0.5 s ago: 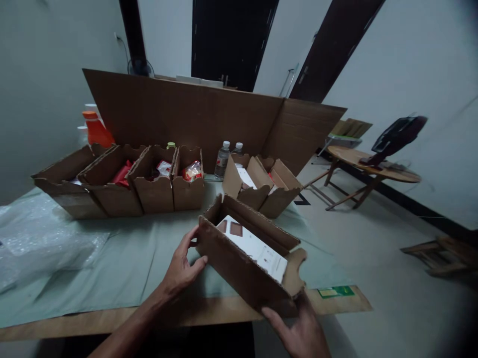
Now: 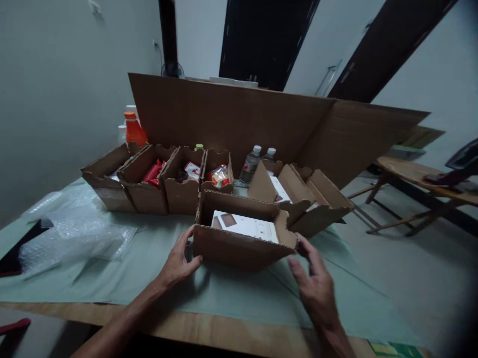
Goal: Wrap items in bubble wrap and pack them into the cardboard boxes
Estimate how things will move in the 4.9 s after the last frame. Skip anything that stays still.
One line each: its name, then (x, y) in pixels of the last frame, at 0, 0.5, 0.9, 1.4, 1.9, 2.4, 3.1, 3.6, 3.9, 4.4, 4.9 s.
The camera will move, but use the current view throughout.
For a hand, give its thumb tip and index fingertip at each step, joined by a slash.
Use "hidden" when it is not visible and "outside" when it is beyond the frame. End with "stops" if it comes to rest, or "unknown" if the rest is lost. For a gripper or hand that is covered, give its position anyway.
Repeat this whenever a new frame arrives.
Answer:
cardboard bin with white and brown carton: (243, 235) (244, 225) (250, 234) (250, 227) (246, 222) stops
bubble wrap strip: (108, 242) (108, 242) (108, 242) (108, 242) (108, 242) (108, 242) (130, 242) (166, 269) (175, 292) (171, 296) (175, 258)
left hand: (199, 254)/(197, 227) (200, 255)/(203, 233) (198, 255)/(199, 231) (210, 258)/(207, 228) (161, 268)/(166, 249) (150, 267)/(155, 252) (75, 256)/(100, 249) (140, 258)/(142, 236) (154, 247)/(160, 221) (142, 273)/(151, 244) (156, 265)/(161, 247)
right hand: (284, 253)/(286, 232) (211, 247)/(204, 220) (278, 234)/(278, 213) (274, 242)/(274, 239) (209, 272)/(204, 264) (112, 220)/(108, 224) (146, 254)/(129, 256) (167, 307)/(183, 263) (176, 334)/(201, 284) (177, 331)/(172, 320) (185, 276)/(190, 258)

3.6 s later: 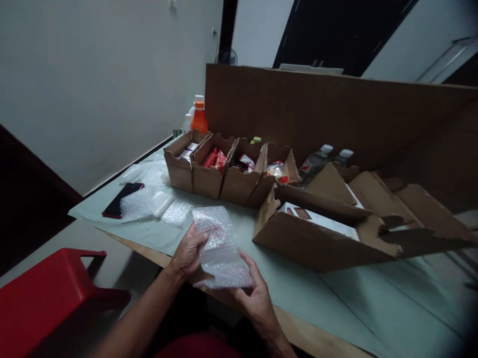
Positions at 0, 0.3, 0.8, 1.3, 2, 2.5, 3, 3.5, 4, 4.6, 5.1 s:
bubble wrap strip: (219, 251) (227, 273) (225, 274) (225, 243) (225, 238) (224, 239) (224, 243) (223, 260) (266, 286) (296, 201) (287, 202)
left hand: (211, 234)/(208, 216) (221, 228)/(222, 207) (211, 247)/(215, 225) (213, 244)/(215, 231) (214, 255)/(218, 232) (213, 253)/(217, 240) (213, 246)/(216, 234) (226, 259)/(225, 248) (248, 268)/(247, 245) (246, 238)/(248, 234) (245, 242)/(250, 238)
right hand: (231, 283)/(239, 250) (239, 308)/(254, 274) (244, 305)/(234, 295) (246, 262)/(247, 247) (230, 265)/(222, 261) (230, 268)/(223, 259) (230, 265)/(224, 254) (237, 268)/(234, 259) (283, 284)/(284, 280) (306, 201)/(312, 197) (288, 201)/(284, 194)

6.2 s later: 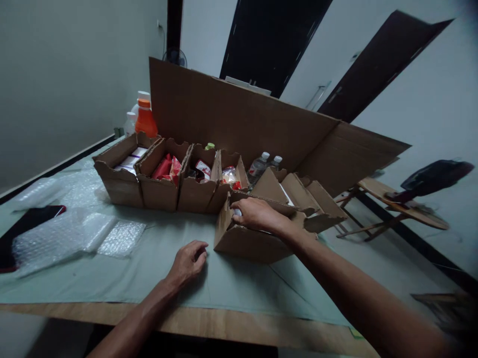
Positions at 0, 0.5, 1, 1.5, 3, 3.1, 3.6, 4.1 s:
cardboard bin with white and brown carton: (258, 232) (258, 232) (241, 263) (281, 265) (276, 236) (274, 234) (264, 206) (259, 193)
bubble wrap strip: (237, 213) (237, 219) (202, 253) (238, 238) hidden hidden hidden hidden
left hand: (205, 252)/(210, 248) (219, 250)/(216, 224) (197, 281)/(192, 252) (234, 264)/(234, 233) (253, 273)/(253, 240) (251, 270)/(252, 238) (226, 236)/(228, 228) (228, 242)/(232, 233)
right hand: (234, 216)/(231, 211) (306, 255)/(308, 243) (267, 288)/(266, 275) (295, 308)/(298, 299) (275, 275)/(271, 274) (272, 272)/(269, 271) (253, 242)/(251, 245) (248, 229)/(247, 221)

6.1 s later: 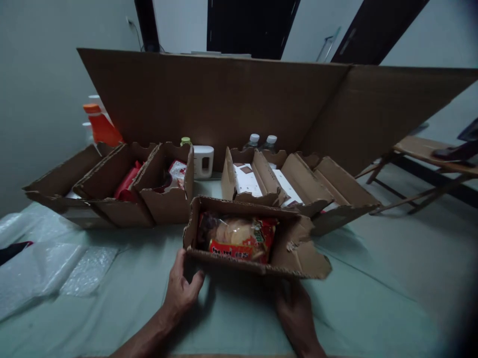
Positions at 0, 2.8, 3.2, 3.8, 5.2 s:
cardboard bin with rice cracker pack: (246, 242) (255, 259) stops
bubble wrap strip: hidden (35, 216) (35, 216) (35, 216) (145, 310)

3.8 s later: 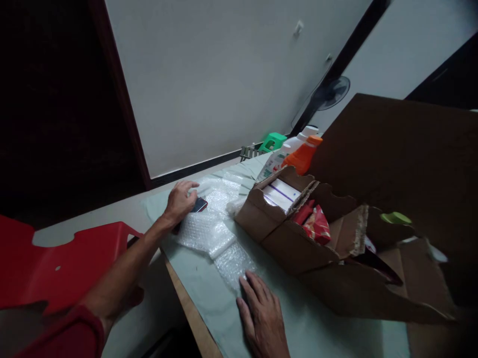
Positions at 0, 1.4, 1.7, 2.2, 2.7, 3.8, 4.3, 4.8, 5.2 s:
bubble wrap strip: (209, 192) outside outside outside outside outside outside outside outside
left hand: (198, 197)/(204, 193) outside outside outside outside outside/(263, 342) outside outside/(329, 341) outside
right hand: (242, 296)/(238, 277) outside outside outside outside outside outside outside outside

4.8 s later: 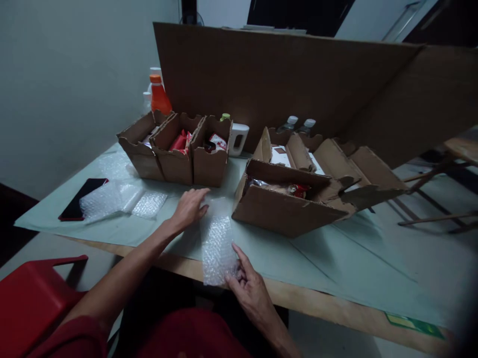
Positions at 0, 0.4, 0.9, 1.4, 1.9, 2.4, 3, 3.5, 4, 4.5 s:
cardboard bin with rice cracker pack: (285, 201) (285, 201) (285, 201) (285, 201) (285, 201) (285, 201) (285, 201) (292, 199) (293, 199) (295, 192)
bubble wrap strip: (218, 242) (214, 239) (213, 227) (211, 239) (210, 244) (219, 237) (243, 253) (359, 229) (315, 209) (317, 206)
left hand: (203, 207)/(208, 193) (195, 279)/(210, 250) (198, 242)/(201, 219) (197, 251)/(205, 239) (199, 253)/(205, 239) (198, 238)/(196, 227) (230, 239)/(231, 217) (249, 213)/(262, 211) (248, 212)/(263, 209) (245, 206)/(251, 185)
right hand: (231, 273)/(233, 244) (224, 268)/(218, 264) (229, 261)/(220, 247) (224, 251)/(217, 248) (223, 251)/(214, 248) (224, 242)/(219, 236) (249, 256)/(244, 255) (370, 245)/(363, 233) (319, 187)/(327, 202) (392, 214)/(379, 208)

